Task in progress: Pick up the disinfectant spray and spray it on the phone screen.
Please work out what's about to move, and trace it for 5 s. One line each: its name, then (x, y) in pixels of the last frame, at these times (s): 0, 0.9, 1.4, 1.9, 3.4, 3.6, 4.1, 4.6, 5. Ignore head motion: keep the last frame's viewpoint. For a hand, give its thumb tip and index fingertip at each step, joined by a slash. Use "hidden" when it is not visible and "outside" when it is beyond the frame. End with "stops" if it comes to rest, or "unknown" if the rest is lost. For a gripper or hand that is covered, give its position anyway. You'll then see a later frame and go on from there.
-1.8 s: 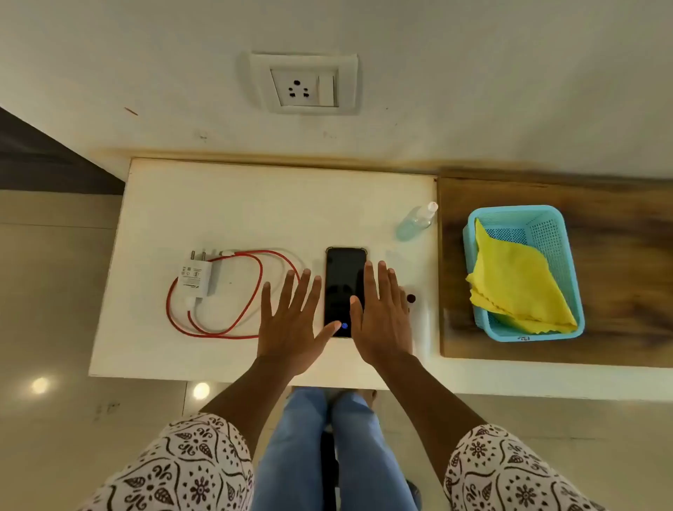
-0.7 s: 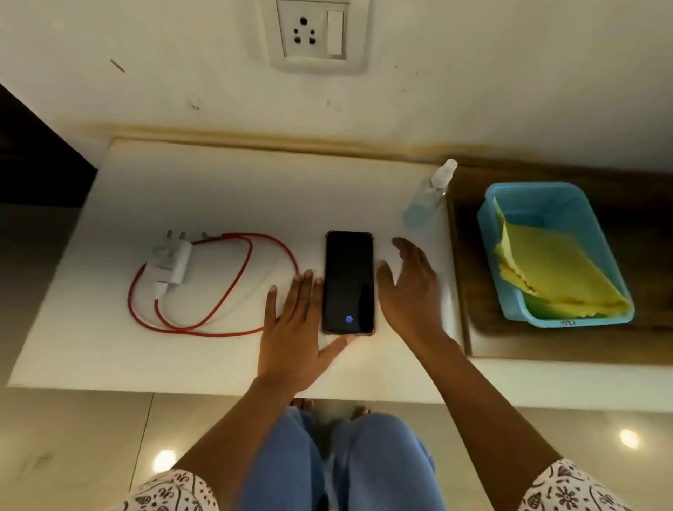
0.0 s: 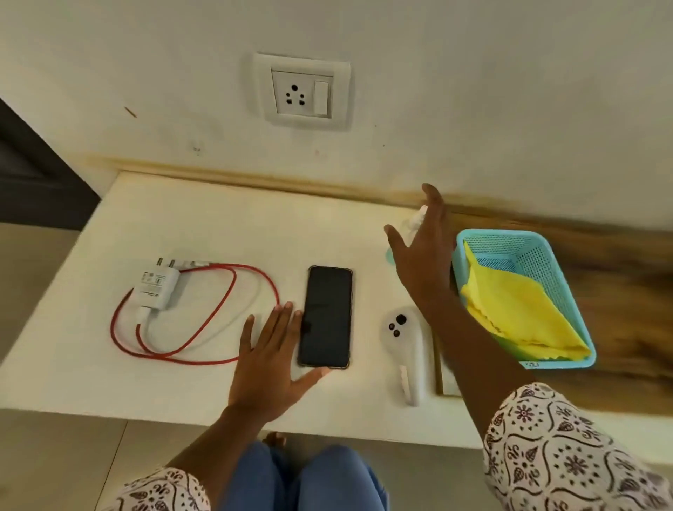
clear spray bottle with blue liquid: (409, 231) (425, 192) (406, 239) (396, 295) (355, 302) (348, 305) (355, 314) (362, 325) (372, 347)
right hand: (390, 225)/(426, 188) (450, 173)/(491, 104) (423, 214)/(432, 121) (383, 254)/(370, 215) (347, 307)/(331, 267) (350, 321)/(331, 281) (354, 315)/(338, 276) (343, 325)/(346, 279) (345, 341)/(349, 304)

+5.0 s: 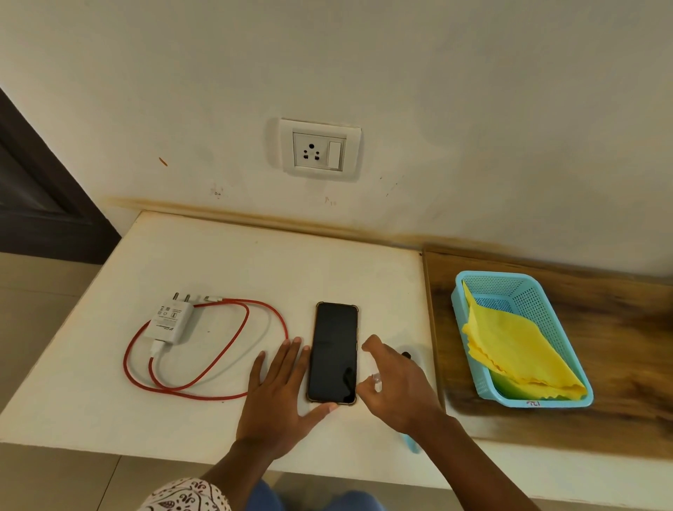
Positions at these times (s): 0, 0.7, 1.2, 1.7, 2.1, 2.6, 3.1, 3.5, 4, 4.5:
clear spray bottle with blue liquid: (379, 384) (352, 356) (364, 348) (375, 297) (387, 324) (395, 347) (390, 362) (368, 378) hidden hidden
right hand: (353, 377)/(357, 341) (338, 357)/(333, 331) (352, 347)/(347, 324) (368, 294)/(367, 278) (364, 284)/(362, 267) (361, 300)/(359, 304) (357, 322)/(355, 304) (351, 376)/(350, 350) (352, 400)/(352, 375) (356, 400)/(349, 376)

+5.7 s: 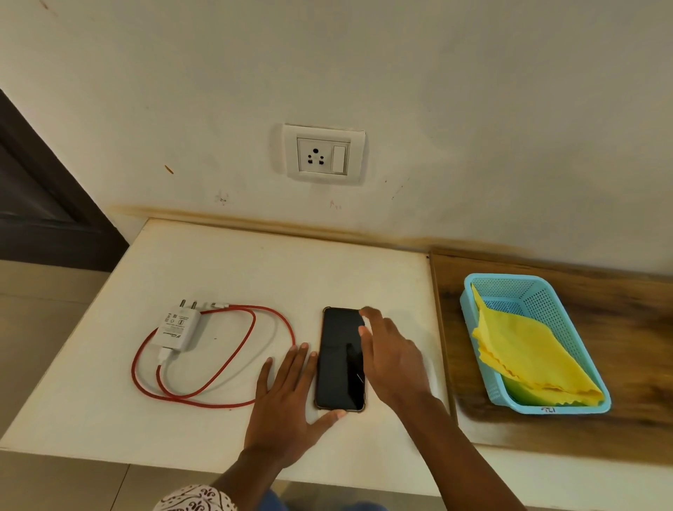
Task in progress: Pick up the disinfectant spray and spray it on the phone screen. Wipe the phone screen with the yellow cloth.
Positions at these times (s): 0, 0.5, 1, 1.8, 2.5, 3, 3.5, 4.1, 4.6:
clear spray bottle with blue liquid: hidden (398, 366) (416, 418) (415, 260) (403, 276) stops
yellow cloth: (529, 356) (529, 356) (529, 356) (529, 356) (529, 356) (523, 350) (491, 328) (398, 357) (358, 260)
right hand: (361, 325)/(363, 304) (383, 288)/(388, 272) (363, 324)/(364, 313) (412, 236)/(418, 235) (513, 314)/(531, 293) (553, 349)/(569, 345) (532, 313)/(510, 299) (419, 346)/(422, 332) (369, 299)/(348, 250)

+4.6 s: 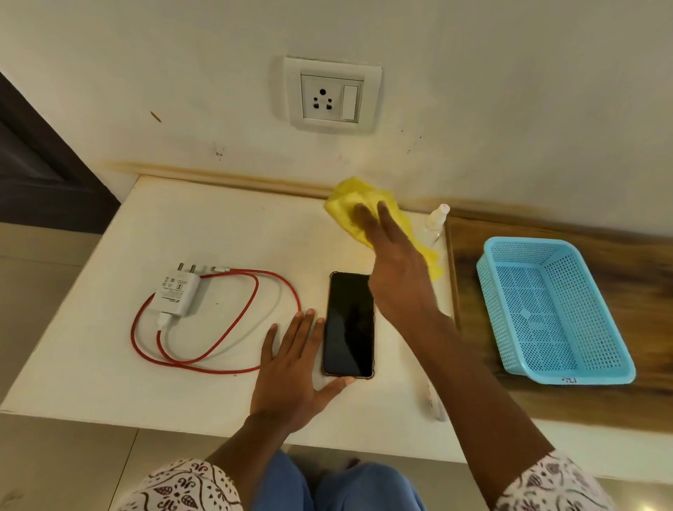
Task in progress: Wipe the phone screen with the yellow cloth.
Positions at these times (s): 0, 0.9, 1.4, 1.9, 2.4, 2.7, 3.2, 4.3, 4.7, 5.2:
yellow cloth: (373, 218) (356, 272) (352, 298) (348, 329) (344, 367) (359, 432) (407, 238) (370, 271) (362, 286) (355, 315)
left hand: (349, 374)/(320, 322) (347, 372)/(319, 322) (350, 375)/(324, 328) (348, 371)/(331, 336) (346, 375)/(325, 336) (334, 370)/(314, 324) (349, 375)/(319, 323) (348, 373)/(320, 323) (349, 373)/(320, 322) (349, 375)/(327, 333)
right hand: (381, 263)/(360, 208) (341, 305)/(331, 276) (341, 338)/(330, 306) (338, 376)/(334, 340) (347, 412)/(328, 391) (372, 433)/(354, 418) (415, 236)/(417, 231) (341, 302)/(335, 273) (338, 323)/(328, 294) (334, 362)/(327, 327)

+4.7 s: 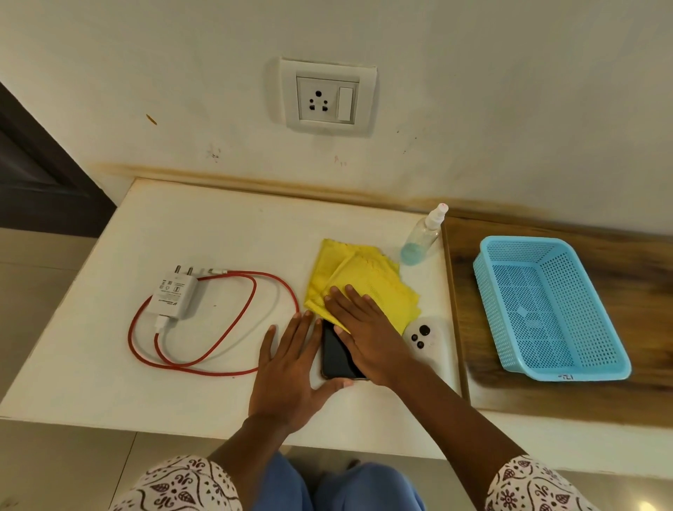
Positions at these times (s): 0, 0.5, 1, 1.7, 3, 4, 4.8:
yellow cloth: (360, 286) (353, 315) (354, 345) (379, 425) (348, 289) (347, 349) (371, 223)
left hand: (348, 373)/(318, 323) (348, 375)/(325, 333) (345, 369)/(322, 332) (343, 370)/(317, 325) (349, 376)/(318, 331) (348, 370)/(329, 336) (349, 377)/(319, 325)
right hand: (336, 324)/(326, 294) (333, 362)/(325, 327) (332, 390)/(328, 352) (404, 422)/(388, 404) (330, 329)/(318, 301) (342, 386)/(325, 368) (358, 235)/(350, 216)

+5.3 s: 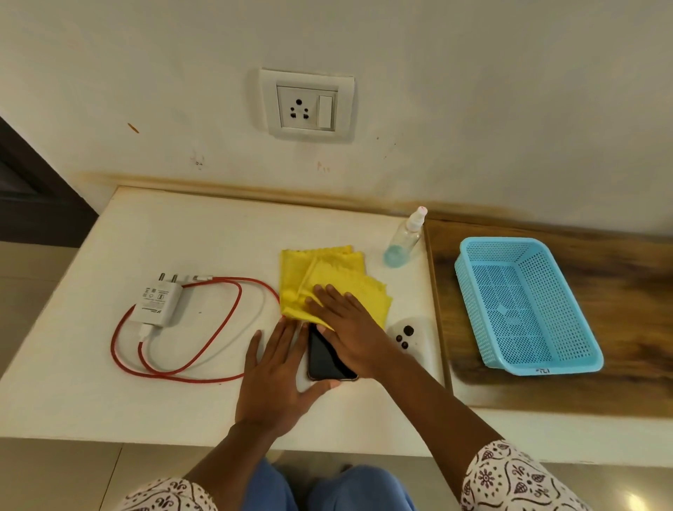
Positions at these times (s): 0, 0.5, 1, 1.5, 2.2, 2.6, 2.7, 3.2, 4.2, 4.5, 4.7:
yellow cloth: (332, 287) (326, 330) (327, 363) (362, 240) (325, 291) (320, 323) (320, 332) (323, 359) (329, 294) (325, 318) (326, 327)
left hand: (336, 378)/(306, 331) (331, 370)/(319, 356) (327, 371)/(319, 333) (335, 378)/(305, 329) (335, 377)/(306, 333) (327, 377)/(313, 338) (327, 374)/(314, 339) (333, 382)/(316, 329) (335, 378)/(308, 336) (330, 374)/(311, 355) (329, 370)/(313, 350)
right hand: (319, 325)/(306, 298) (319, 374)/(304, 346) (323, 413)/(312, 384) (380, 252)/(361, 239) (311, 329)/(301, 302) (308, 366)/(298, 334) (309, 374)/(302, 341) (338, 391)/(326, 365) (314, 338)/(304, 309) (314, 363)/(305, 331) (313, 373)/(306, 339)

